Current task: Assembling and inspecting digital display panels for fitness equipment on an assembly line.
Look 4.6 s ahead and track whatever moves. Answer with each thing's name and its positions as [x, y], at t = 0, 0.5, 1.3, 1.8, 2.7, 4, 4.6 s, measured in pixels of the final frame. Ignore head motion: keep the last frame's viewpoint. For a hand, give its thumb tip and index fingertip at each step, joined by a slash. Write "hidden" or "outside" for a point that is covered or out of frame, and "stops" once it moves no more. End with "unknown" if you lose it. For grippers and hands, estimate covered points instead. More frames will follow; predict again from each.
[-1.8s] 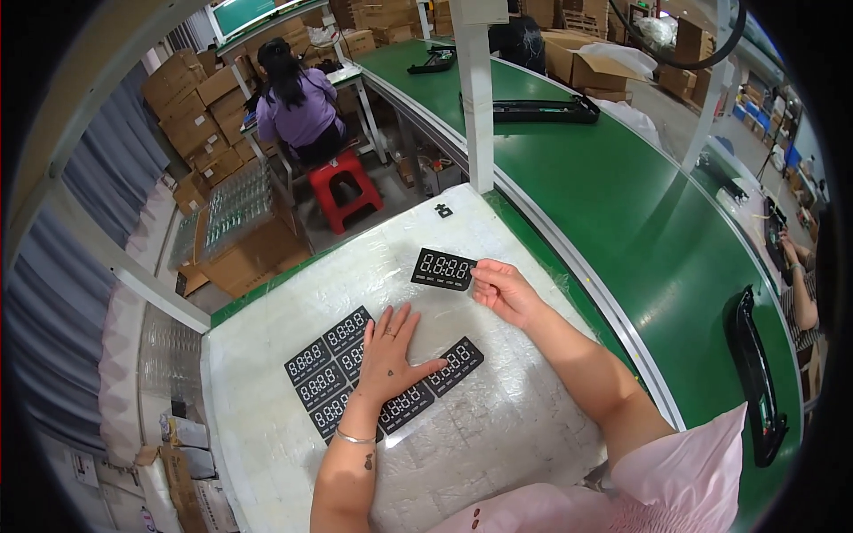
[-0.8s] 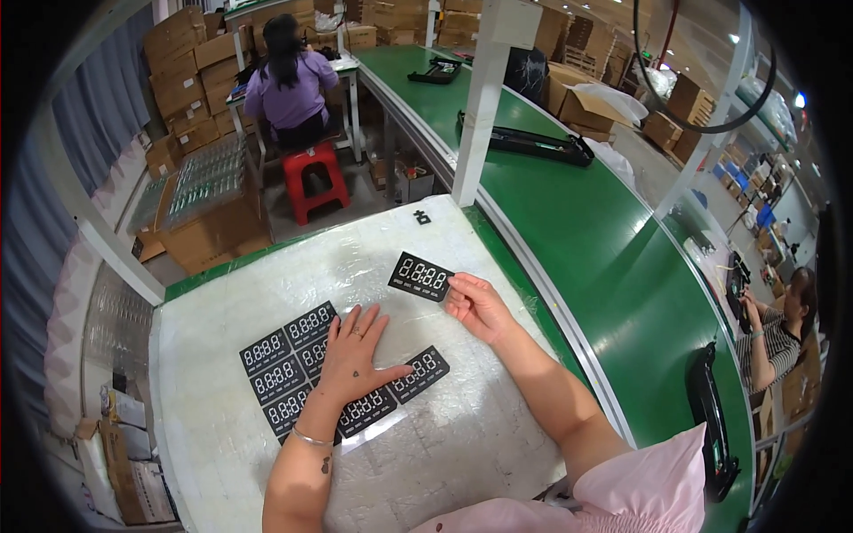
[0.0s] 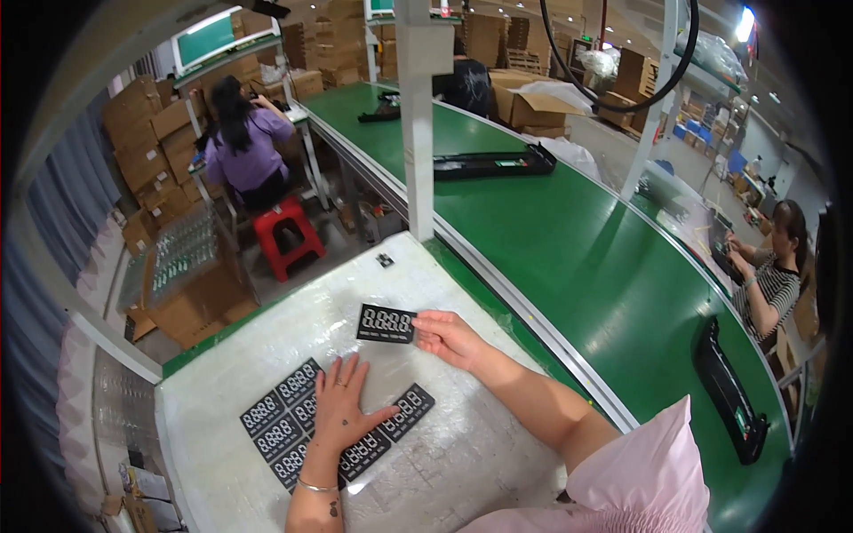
black digit display sticker: [386, 324] [388, 323] [388, 300] [465, 223] [482, 161] [471, 332] [519, 316]
black plastic console panel: [488, 164] [488, 164] [488, 164] [488, 164] [519, 184] [407, 505] [406, 508]
left hand: [396, 411]/[362, 366] [395, 411]/[361, 365] [375, 409]/[351, 360] [376, 410]/[352, 363] [396, 414]/[361, 367] outside/[251, 532] [581, 521]/[576, 489]
right hand: [414, 320]/[415, 321] [417, 319]/[419, 321] [414, 297]/[414, 303] [452, 258]/[466, 240] [474, 203]/[494, 169] [478, 389]/[490, 333] [561, 338]/[553, 313]

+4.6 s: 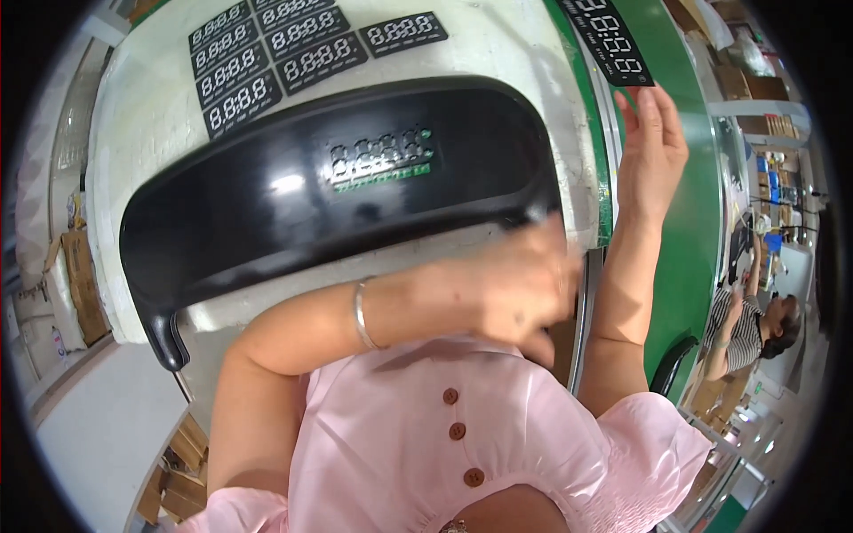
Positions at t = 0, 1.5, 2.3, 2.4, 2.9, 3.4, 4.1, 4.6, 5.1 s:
black digit display sticker: [609, 40] [410, 153] [398, 154] [398, 154] [395, 161] [391, 172] [398, 162] stops
black plastic console panel: [344, 180] [313, 196] [303, 196] [304, 195] [312, 193] stops
left hand: [547, 327]/[565, 277] [368, 244]/[315, 136] [365, 255]/[331, 174] [364, 254]/[331, 180] [358, 258]/[324, 183] [358, 257]/[313, 163] stops
right hand: [644, 92]/[641, 73] [458, 146]/[447, 107] [458, 147]/[447, 108] [456, 147]/[445, 109] [450, 150]/[437, 114] [458, 172]/[441, 141] [455, 145]/[438, 115] unknown

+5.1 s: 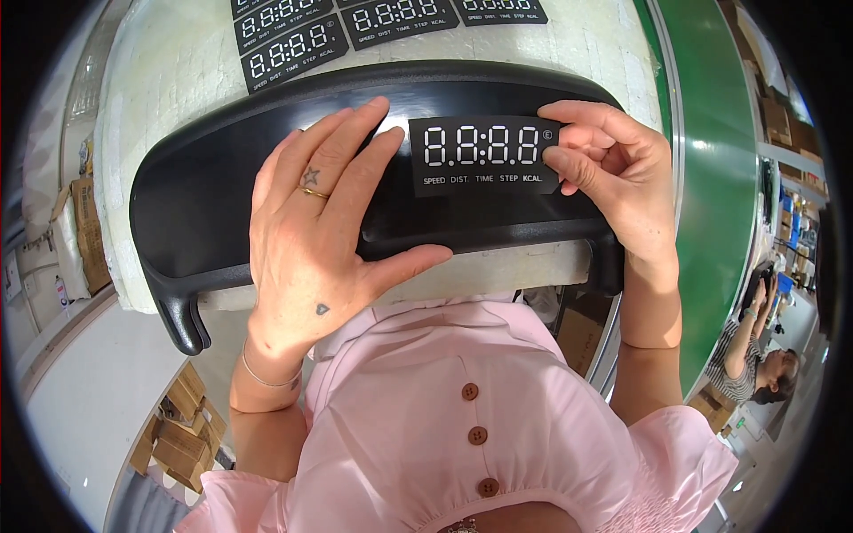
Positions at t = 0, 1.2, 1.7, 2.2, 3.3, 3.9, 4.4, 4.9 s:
black digit display sticker: [484, 155] [484, 155] [484, 155] [637, 189] [483, 156] stops
left hand: [415, 249]/[386, 138] [422, 253]/[392, 138] [433, 264]/[401, 137] [421, 254]/[386, 132] unknown
right hand: [547, 154]/[539, 114] [550, 153]/[541, 113] [551, 152]/[539, 114] [671, 263]/[690, 224] [548, 153]/[541, 115] [549, 155]/[539, 115] unknown

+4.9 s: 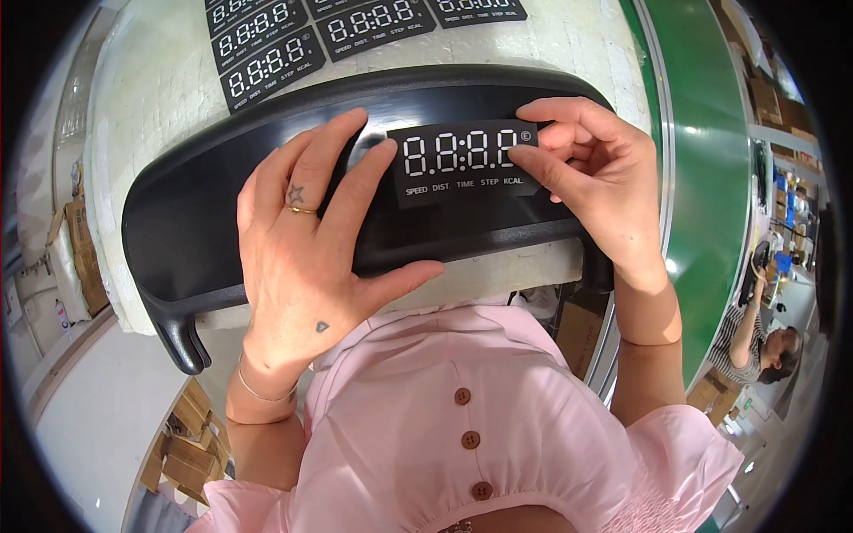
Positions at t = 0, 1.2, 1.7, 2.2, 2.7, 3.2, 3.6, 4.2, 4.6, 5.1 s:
black digit display sticker: [462, 161] [462, 162] [462, 164] [463, 166] [461, 168] [462, 165] [456, 161] [441, 162] [447, 162] [429, 158]
black plastic console panel: [373, 180] [381, 183] [384, 187] [387, 190] [387, 192] [393, 180] [386, 184] [370, 182] [380, 185] [373, 182]
left hand: [411, 262]/[381, 150] [407, 263]/[381, 152] [410, 266]/[381, 154] [412, 269]/[382, 158] [411, 268]/[383, 158] [419, 265]/[383, 155] [390, 269]/[389, 204] [401, 252]/[341, 244] [395, 272]/[394, 201] [392, 264]/[380, 219]
right hand: [520, 156]/[519, 119] [516, 153]/[548, 114] [515, 154]/[546, 115] [519, 156]/[551, 121] [523, 155]/[550, 124] [564, 121]/[595, 98] [508, 156]/[529, 66] [439, 203]/[390, 41] [535, 177]/[499, 43] [378, 167]/[383, 98]

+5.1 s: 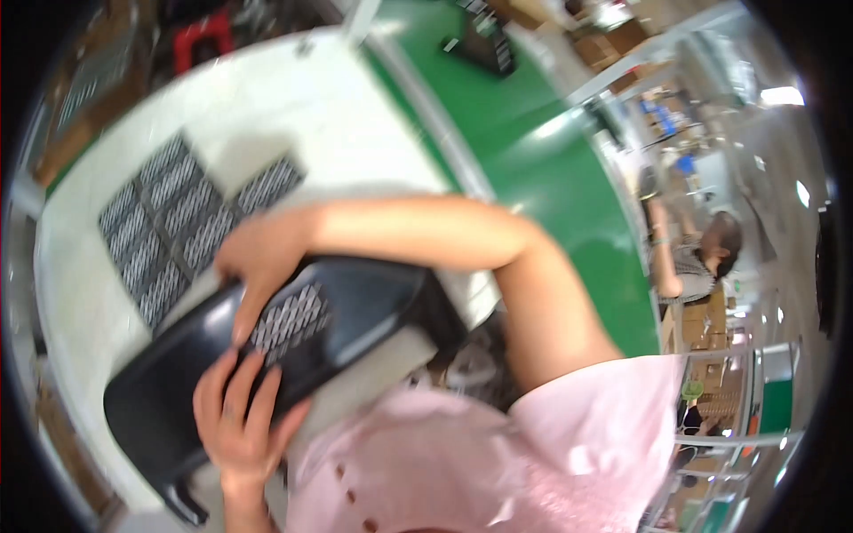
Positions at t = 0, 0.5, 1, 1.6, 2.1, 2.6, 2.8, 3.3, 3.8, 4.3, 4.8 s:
black plastic console panel: [273, 346] [309, 173] [545, 151] [585, 251] [585, 251] [585, 251] [585, 251] [585, 251] [585, 251] [585, 251] hidden
black plastic console panel: [482, 37] [482, 37] [482, 37] [497, 40] [393, 162] [140, 300] [251, 348] [260, 353] stops
black digit display sticker: [279, 182] [279, 182] [279, 182] [279, 182] [279, 182] [279, 182] [279, 182] [279, 182] [279, 182] [238, 157] [253, 85]
left hand: [299, 405]/[272, 379] [305, 377]/[295, 358] [221, 253]/[190, 194] [189, 259]/[164, 194] [470, 232]/[441, 230] [90, 475]/[77, 433] [145, 466]/[123, 461] [195, 477]/[123, 447] [247, 172]/[231, 129] [254, 178]/[238, 132] [239, 194]/[232, 132]
right hand: [258, 343]/[247, 285] [507, 249]/[492, 160] [594, 207]/[612, 194] [500, 93]/[504, 71] [598, 254]/[603, 177] [529, 97]/[460, 88] [417, 171]/[399, 151] [389, 215]/[396, 166] [266, 150]/[258, 119] [270, 144]/[267, 125] [323, 58]/[323, 45]

